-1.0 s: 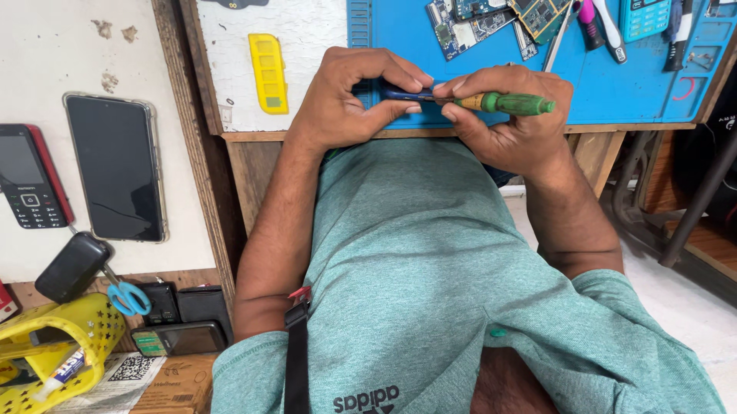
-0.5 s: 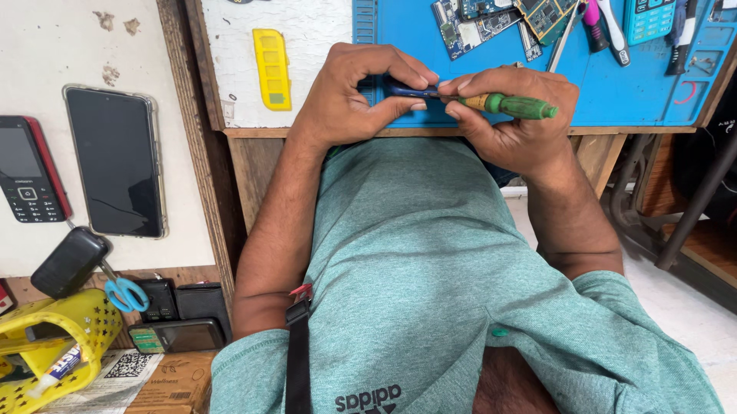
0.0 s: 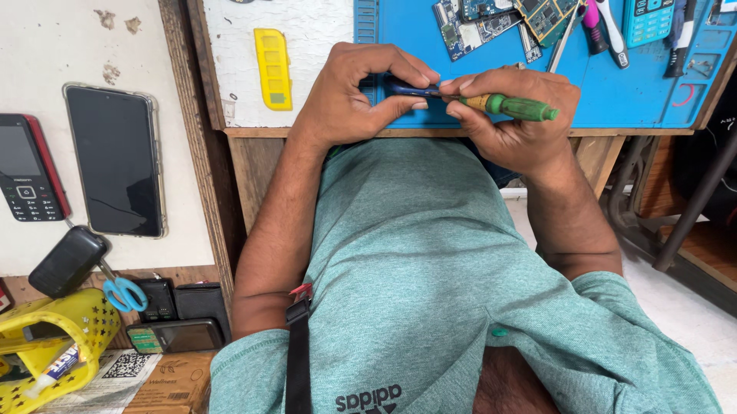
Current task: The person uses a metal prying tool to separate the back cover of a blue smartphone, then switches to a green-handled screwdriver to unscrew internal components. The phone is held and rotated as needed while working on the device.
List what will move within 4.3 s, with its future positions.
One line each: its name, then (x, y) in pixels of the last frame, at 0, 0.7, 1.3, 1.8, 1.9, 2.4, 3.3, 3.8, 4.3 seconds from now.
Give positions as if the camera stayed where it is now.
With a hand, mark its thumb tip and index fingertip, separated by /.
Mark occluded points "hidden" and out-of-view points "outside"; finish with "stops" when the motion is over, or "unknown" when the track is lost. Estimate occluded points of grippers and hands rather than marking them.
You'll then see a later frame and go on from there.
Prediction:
blue smartphone: (426, 92) (426, 94) (425, 93) (425, 91) (431, 88) (431, 86) (433, 86) (454, 96) (460, 104)
green-handled screwdriver: (501, 105) (502, 103) (497, 100) (500, 94) (502, 86) (502, 76) (504, 72) (668, 81) (573, 113)
right hand: (445, 107)/(464, 89) (448, 104)/(467, 87) (445, 101)/(465, 85) (447, 94)/(465, 79) (447, 90)/(465, 73) (447, 86)/(466, 66) (450, 80)/(467, 61) (590, 81)/(631, 50) (541, 92)/(570, 80)

